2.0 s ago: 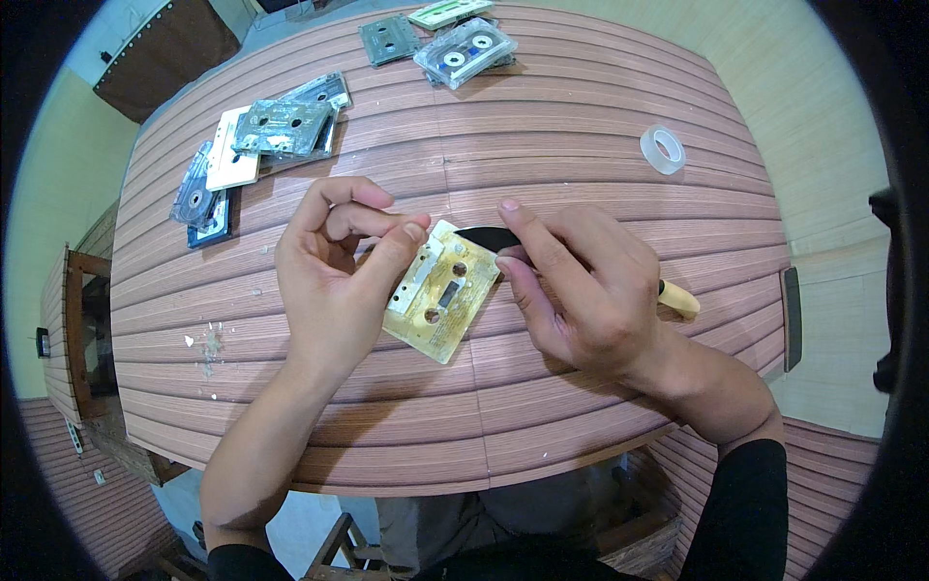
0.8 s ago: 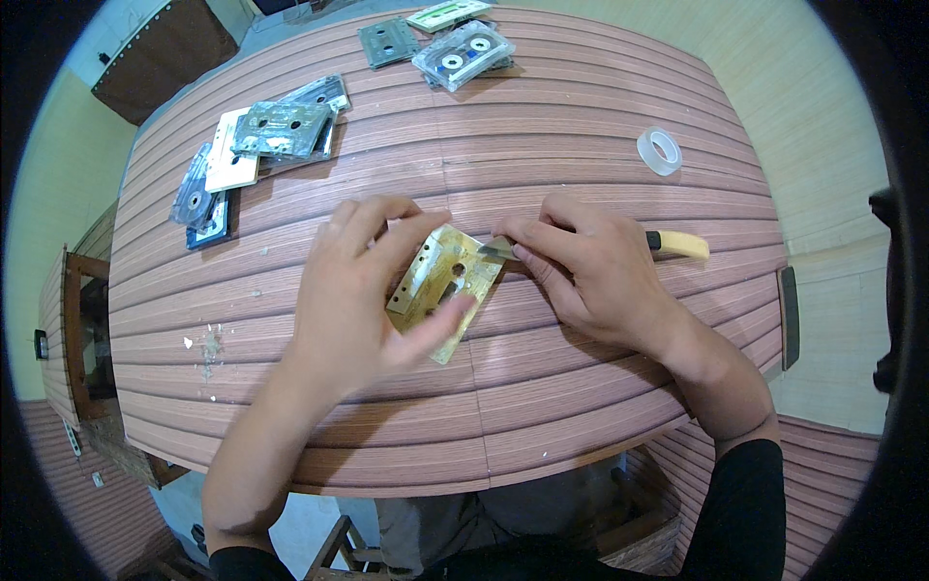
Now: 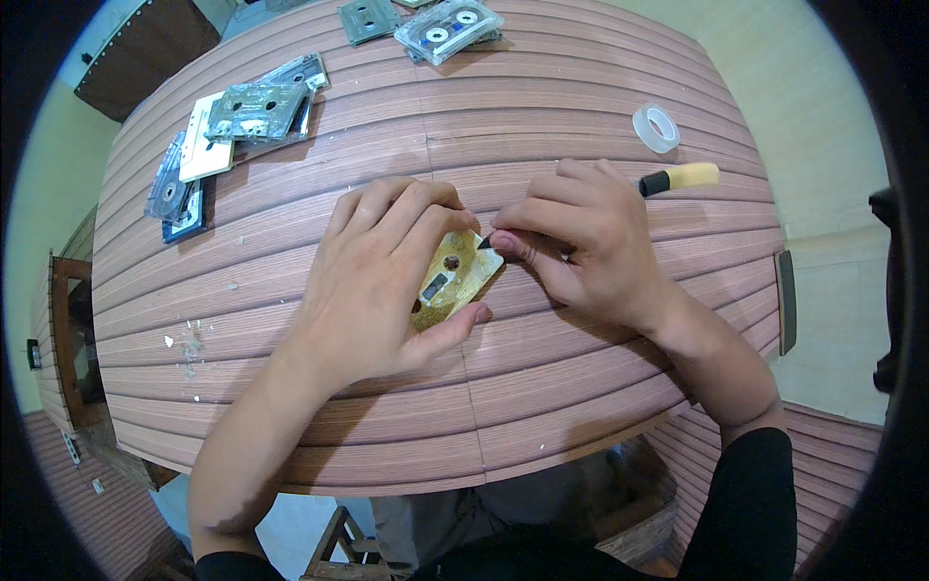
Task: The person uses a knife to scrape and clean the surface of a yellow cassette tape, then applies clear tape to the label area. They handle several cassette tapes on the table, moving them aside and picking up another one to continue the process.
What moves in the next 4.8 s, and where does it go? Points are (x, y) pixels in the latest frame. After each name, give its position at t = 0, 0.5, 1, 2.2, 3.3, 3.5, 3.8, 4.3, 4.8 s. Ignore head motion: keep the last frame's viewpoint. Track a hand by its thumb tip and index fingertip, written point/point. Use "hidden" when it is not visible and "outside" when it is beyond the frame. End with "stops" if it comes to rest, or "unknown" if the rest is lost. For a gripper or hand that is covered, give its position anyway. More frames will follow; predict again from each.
yellow cassette tape: (438, 282) (441, 280) (438, 282) (436, 284) (436, 278) (438, 278) (437, 280) (434, 279) (440, 260)
knife with yellow handle: (610, 198) (614, 199) (616, 196) (621, 218) (608, 233) (612, 228) (617, 230) (640, 205) (607, 210)
left hand: (471, 313)/(460, 223) (465, 306)/(458, 231) (470, 308)/(457, 220) (466, 310)/(461, 233) (471, 303)/(466, 221) (472, 299)/(462, 221) (470, 296)/(458, 224) (464, 305)/(459, 223) (478, 309)/(449, 141)
right hand: (497, 244)/(509, 227) (498, 254)/(513, 237) (499, 254)/(512, 239) (515, 272)/(519, 263) (488, 243)/(508, 235) (489, 249)/(514, 239) (491, 261)/(513, 249) (519, 258)/(533, 231) (498, 237)/(511, 222)

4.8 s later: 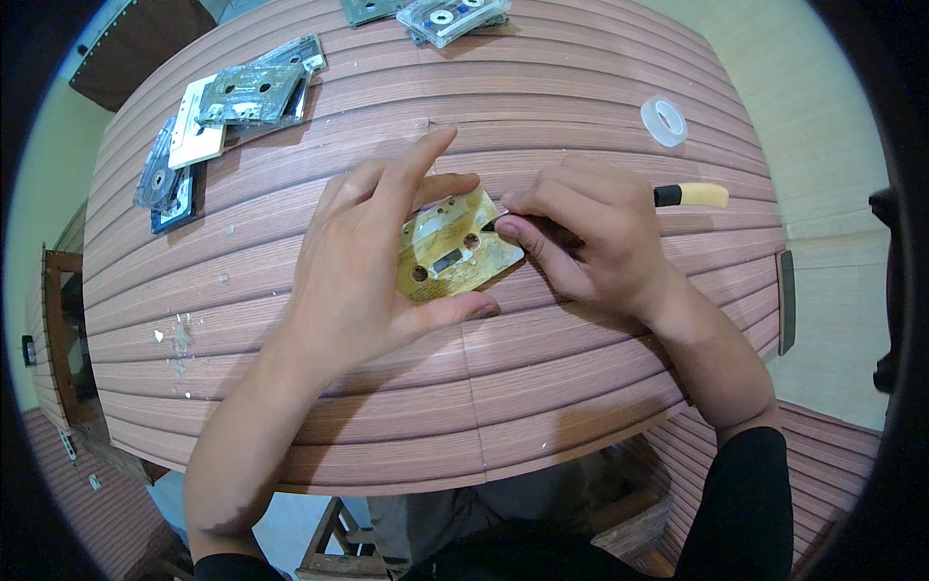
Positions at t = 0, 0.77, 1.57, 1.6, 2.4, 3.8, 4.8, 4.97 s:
knife with yellow handle: (617, 203) (627, 205) (615, 209) (619, 206) (624, 214) (634, 195) stops
left hand: (480, 302)/(454, 126) (482, 294)/(460, 147) (480, 296)/(459, 171) (480, 296)/(459, 171) (482, 297)/(463, 180) (479, 299)/(467, 184) (484, 303)/(470, 200) (485, 288)/(473, 204)
right hand: (502, 228)/(516, 212) (510, 250)/(531, 235) (498, 271)/(537, 238) (501, 267)/(542, 235) (515, 243)/(523, 230) (506, 272)/(536, 247) (507, 235)/(545, 220) (509, 243)/(544, 223)

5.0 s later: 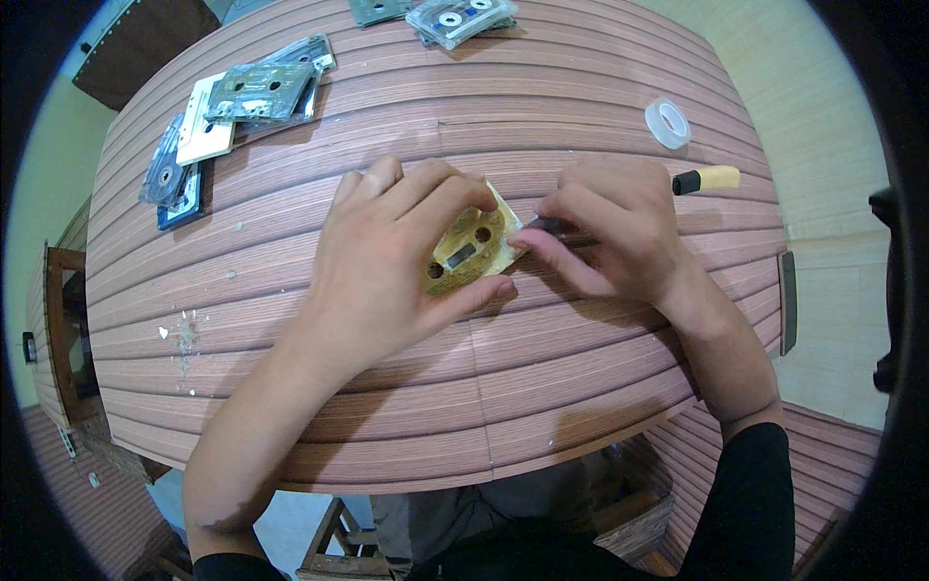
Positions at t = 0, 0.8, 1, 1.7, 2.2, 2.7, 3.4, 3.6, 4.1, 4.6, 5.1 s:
yellow cassette tape: (456, 251) (465, 231) (465, 231) (465, 231) (465, 231) (467, 266) (443, 241) (442, 243) (437, 245) (431, 227) (431, 226)
knife with yellow handle: (636, 196) (614, 230) (625, 240) (617, 224) (614, 221) (627, 189) (628, 238) (627, 242) (606, 231) (590, 222) (548, 233)
left hand: (493, 286)/(481, 203) (496, 278)/(460, 251) (482, 263)/(449, 250) (343, 239)/(305, 240) (413, 245)/(384, 199) (457, 348)/(463, 190) (438, 303)/(441, 136) (448, 300)/(438, 140) (448, 296)/(440, 142) (435, 279)/(439, 142) (466, 290)/(399, 125)
right hand: (516, 242)/(551, 222) (514, 262)/(511, 235) (519, 258)/(518, 232) (528, 214)/(539, 205) (560, 209)/(536, 193) (578, 185)/(557, 151) (527, 296)/(511, 189) (514, 293)/(506, 180) (525, 265)/(521, 182) (615, 233)/(600, 202) (554, 248)/(554, 219)

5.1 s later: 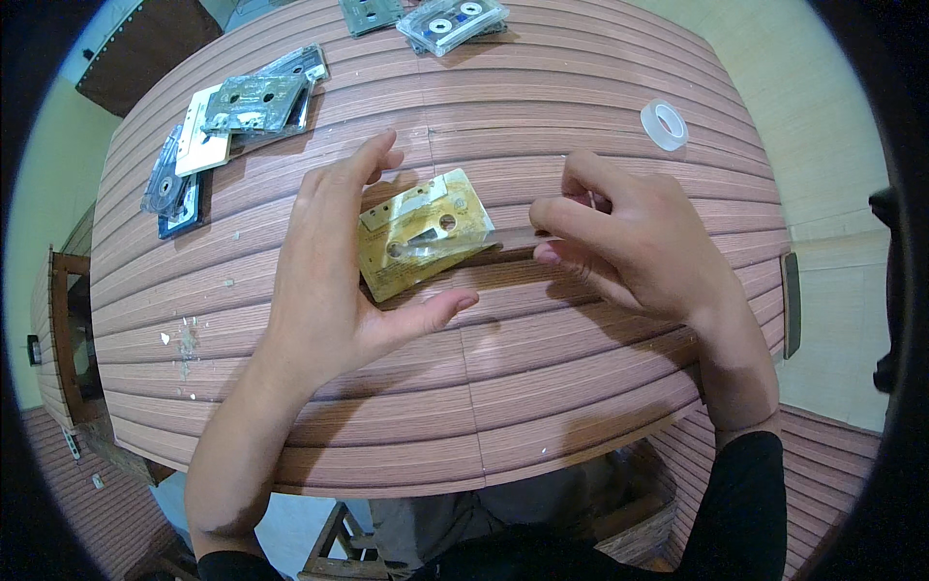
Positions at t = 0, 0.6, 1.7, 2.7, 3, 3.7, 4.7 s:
knife with yellow handle: (540, 240) (529, 259) (510, 251) (505, 230) (532, 253) (529, 262) (515, 253)
left hand: (458, 297)/(388, 134) (449, 296)/(416, 129) (459, 300)/(420, 139) (437, 279)/(426, 125) (459, 317)/(428, 132) (458, 321)/(428, 141) (448, 309)/(435, 169)
right hand: (547, 254)/(547, 225) (510, 298)/(531, 247) (500, 287)/(519, 257) (479, 274)/(523, 230) (516, 299)/(556, 259) (510, 296)/(558, 265) (484, 286)/(524, 263)

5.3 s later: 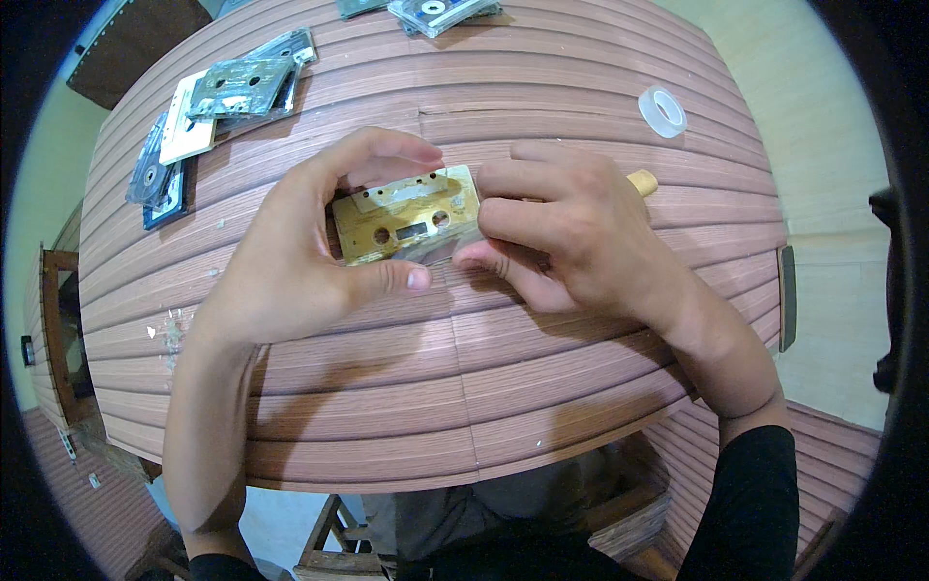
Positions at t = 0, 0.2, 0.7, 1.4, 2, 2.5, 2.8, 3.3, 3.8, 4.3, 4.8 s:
yellow cassette tape: (409, 221) (408, 223) (430, 235) (449, 249) stops
knife with yellow handle: (501, 234) (503, 232) (525, 245) (548, 261) (543, 254) (542, 251) (538, 250) (533, 248) (526, 243) (590, 284) (509, 269)
left hand: (430, 296)/(428, 157) (427, 298)/(424, 157) (442, 330)/(444, 167) (442, 271)/(458, 200) (461, 329)/(456, 201) (462, 340)/(468, 193) (455, 341)/(467, 195) (455, 348)/(472, 193) (446, 346)/(471, 189) (431, 314)/(462, 195) (425, 304)/(467, 198)
right hand: (469, 263)/(502, 237) (467, 268)/(499, 236) (499, 287)/(545, 249) (541, 296)/(588, 250) (527, 299)/(569, 252) (521, 290)/(562, 254) (514, 294)/(549, 253) (503, 295)/(516, 256) (504, 292)/(523, 244) (560, 266)/(529, 208) (510, 253)/(496, 237)

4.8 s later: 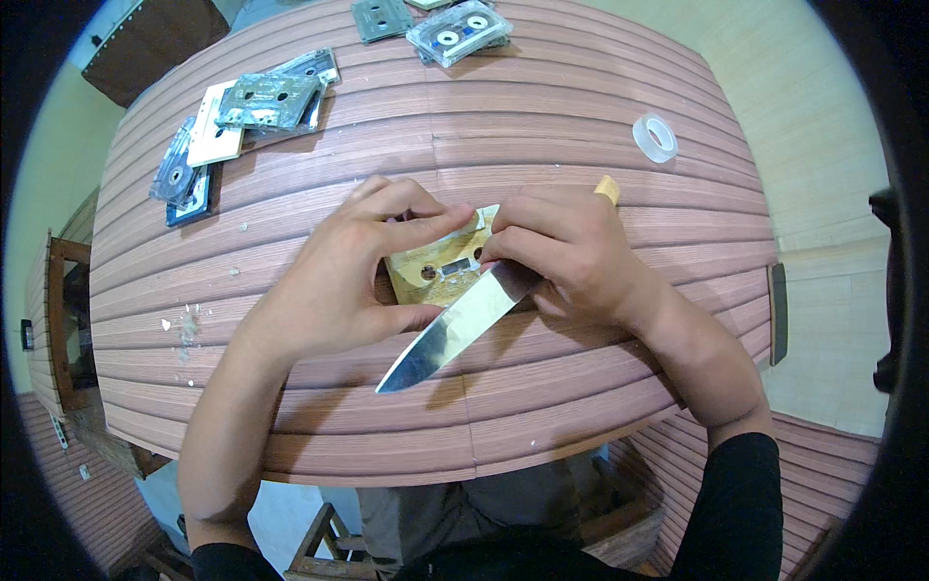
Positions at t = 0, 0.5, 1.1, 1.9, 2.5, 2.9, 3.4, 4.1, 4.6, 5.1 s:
yellow cassette tape: (450, 260) (456, 261) (456, 260) (445, 260) (438, 263) (416, 264) (419, 268) (426, 276) stops
knife with yellow handle: (508, 282) (555, 152) (539, 197) (540, 172) (552, 161) (561, 182) (577, 229) (579, 227) (590, 246) (589, 248)
left hand: (431, 311)/(473, 216) (448, 324)/(466, 223) (441, 311)/(496, 267) (436, 297)/(414, 176) (426, 329)/(457, 182) (438, 309)/(428, 166) (448, 311)/(437, 214) (457, 314)/(446, 222) stops
right hand: (509, 268)/(497, 252) (553, 151)/(549, 125) (540, 186)/(531, 147) (566, 190)/(544, 154) (556, 177)/(537, 138) (568, 199)/(547, 169) (524, 237)/(528, 226) (500, 245)/(523, 229) (492, 261)/(517, 257) (489, 275)/(512, 263)

